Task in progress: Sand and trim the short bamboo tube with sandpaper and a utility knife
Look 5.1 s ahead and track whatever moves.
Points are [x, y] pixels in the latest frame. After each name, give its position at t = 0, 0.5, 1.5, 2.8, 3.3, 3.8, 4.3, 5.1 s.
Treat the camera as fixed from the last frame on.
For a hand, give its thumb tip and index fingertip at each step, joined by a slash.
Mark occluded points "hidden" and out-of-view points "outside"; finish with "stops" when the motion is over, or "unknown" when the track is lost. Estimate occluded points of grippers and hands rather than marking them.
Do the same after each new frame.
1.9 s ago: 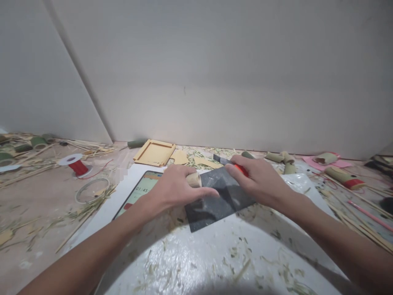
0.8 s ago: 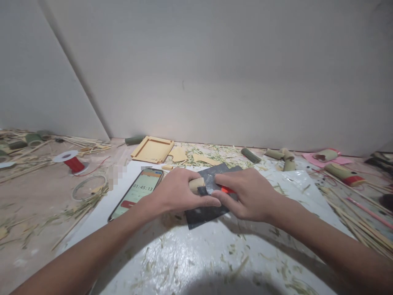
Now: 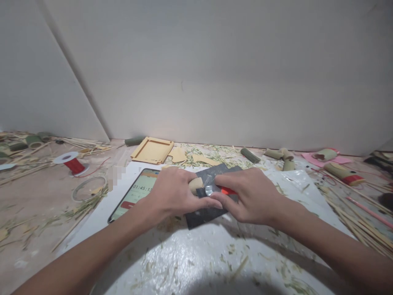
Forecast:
red utility knife: [227, 192] [226, 186] [226, 189] [231, 175] [224, 193] [225, 196] [235, 171] [224, 194]
left hand: [213, 200]/[184, 192] [210, 191]/[183, 187] [210, 198]/[189, 189] [213, 187]/[202, 187] [217, 204]/[192, 196] [209, 204]/[188, 197] [218, 196]/[190, 197] [212, 203]/[188, 194]
right hand: [214, 194]/[231, 197] [213, 187]/[228, 191] [215, 191]/[228, 195] [219, 174]/[229, 182] [211, 195]/[225, 198] [213, 198]/[226, 200] [220, 172]/[232, 179] [211, 196]/[226, 201]

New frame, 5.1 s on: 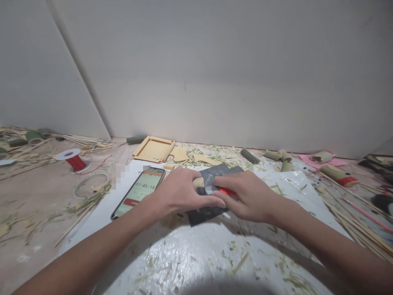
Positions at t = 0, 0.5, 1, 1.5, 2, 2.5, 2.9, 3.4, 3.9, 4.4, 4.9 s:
short pale bamboo tube: [196, 184] [197, 184] [194, 180] [195, 183] [197, 184] [195, 181] [194, 180] [196, 185] [197, 182] [198, 176] [196, 183]
red utility knife: [227, 192] [229, 190] [244, 164] [227, 193] [228, 190] [233, 173] [230, 188] [228, 193] [231, 189] [245, 160] [226, 188]
left hand: [214, 200]/[191, 192] [216, 196]/[190, 190] [215, 187]/[186, 186] [214, 200]/[189, 189] [217, 197]/[189, 191] [223, 191]/[188, 187] [216, 195]/[189, 188] [217, 203]/[189, 190] [224, 197]/[189, 189] [215, 180]/[205, 180] [214, 194]/[202, 192]
right hand: [214, 194]/[228, 198] [216, 191]/[233, 196] [229, 162]/[240, 171] [214, 194]/[230, 198] [216, 192]/[230, 196] [221, 171]/[233, 179] [216, 188]/[230, 195] [214, 197]/[229, 201] [216, 192]/[234, 197] [233, 156]/[244, 168] [215, 189]/[226, 193]

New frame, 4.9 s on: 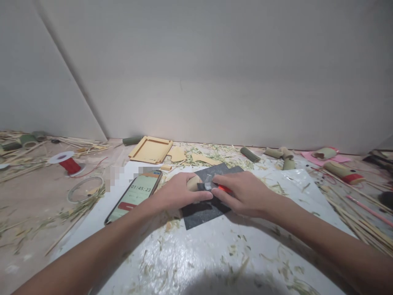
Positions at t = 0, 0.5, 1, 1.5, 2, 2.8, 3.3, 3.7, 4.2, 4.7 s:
short pale bamboo tube: [193, 184] [194, 188] [197, 192] [194, 188] [195, 190] [194, 186] [195, 186] [194, 185] [194, 185] [198, 189]
red utility knife: [225, 189] [224, 193] [226, 181] [225, 193] [225, 195] [225, 192] [232, 182] [226, 192] [227, 191] [237, 170]
left hand: [212, 196]/[200, 193] [215, 198]/[195, 198] [218, 195]/[195, 199] [217, 200]/[197, 197] [216, 202]/[193, 198] [215, 197]/[187, 193] [221, 196]/[201, 195] [220, 200]/[195, 196] [211, 196]/[188, 193] [223, 195]/[193, 199]
right hand: [213, 190]/[225, 195] [214, 194]/[226, 196] [215, 180]/[227, 188] [213, 195]/[225, 198] [215, 198]/[227, 201] [214, 195]/[229, 198] [220, 182]/[229, 187] [218, 196]/[229, 198] [217, 193]/[232, 197] [224, 165]/[236, 173]

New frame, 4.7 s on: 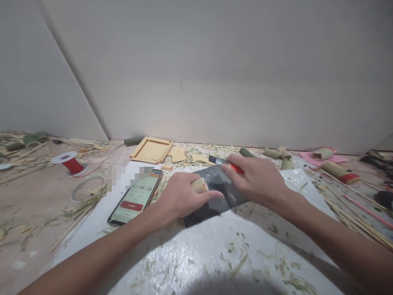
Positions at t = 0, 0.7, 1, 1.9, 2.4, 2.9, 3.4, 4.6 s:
short pale bamboo tube: [198, 187] [193, 181] [192, 180] [193, 179] [191, 176] [190, 173] [194, 178] [192, 183]
red utility knife: [235, 168] [225, 187] [224, 187] [224, 186] [223, 185] [222, 183] [232, 171] [224, 189]
left hand: [222, 193]/[192, 196] [216, 192]/[196, 191] [210, 191]/[191, 191] [213, 190]/[196, 187] [207, 182]/[189, 184] [205, 179]/[184, 181] [211, 182]/[203, 178] [214, 197]/[183, 190]
right hand: [223, 164]/[234, 171] [215, 189]/[228, 192] [216, 190]/[227, 193] [212, 188]/[224, 191] [212, 185]/[223, 189] [213, 180]/[222, 185] [220, 169]/[231, 177] [212, 192]/[228, 196]

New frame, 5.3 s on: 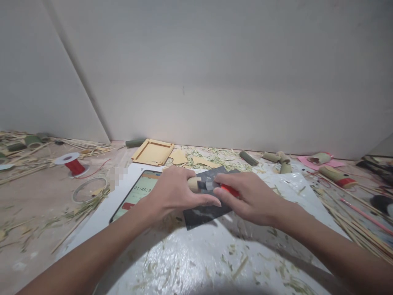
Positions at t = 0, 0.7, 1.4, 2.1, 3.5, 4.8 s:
left hand: [211, 198]/[187, 192] [214, 199]/[186, 193] [211, 196]/[186, 192] [215, 204]/[186, 194] [216, 199]/[183, 190] [211, 185]/[202, 180]
right hand: [215, 191]/[229, 197] [215, 196]/[230, 200] [215, 192]/[226, 197] [215, 199]/[229, 203] [212, 196]/[231, 201] [217, 185]/[224, 189]

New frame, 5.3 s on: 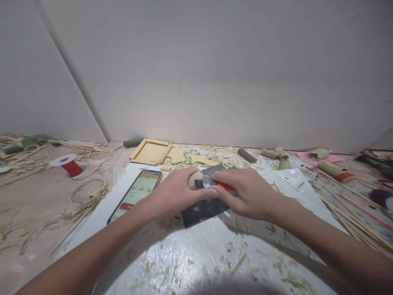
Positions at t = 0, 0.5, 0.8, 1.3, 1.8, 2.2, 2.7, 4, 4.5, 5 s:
short pale bamboo tube: [195, 181] [194, 181] [195, 180] [194, 178] [193, 178] [195, 179] [202, 187] [220, 208] [209, 207] [211, 204]
red utility knife: [225, 187] [227, 186] [227, 187] [227, 185] [237, 166] [237, 187] [232, 212] [282, 257] [249, 242] [248, 206]
left hand: [216, 191]/[205, 188] [216, 190]/[207, 184] [215, 192]/[208, 184] [209, 187]/[204, 183] [213, 181]/[203, 183] [204, 167]/[204, 170] [217, 198]/[212, 183] [254, 218]/[233, 200] [233, 225]/[222, 204] [227, 206]/[221, 201]
right hand: [214, 189]/[226, 193] [215, 189]/[229, 193] [215, 190]/[230, 194] [214, 188]/[227, 191] [224, 164]/[229, 169] [220, 165]/[225, 175] [210, 191]/[225, 217] [244, 202]/[250, 234] [220, 210]/[235, 237] [235, 203]/[229, 200]

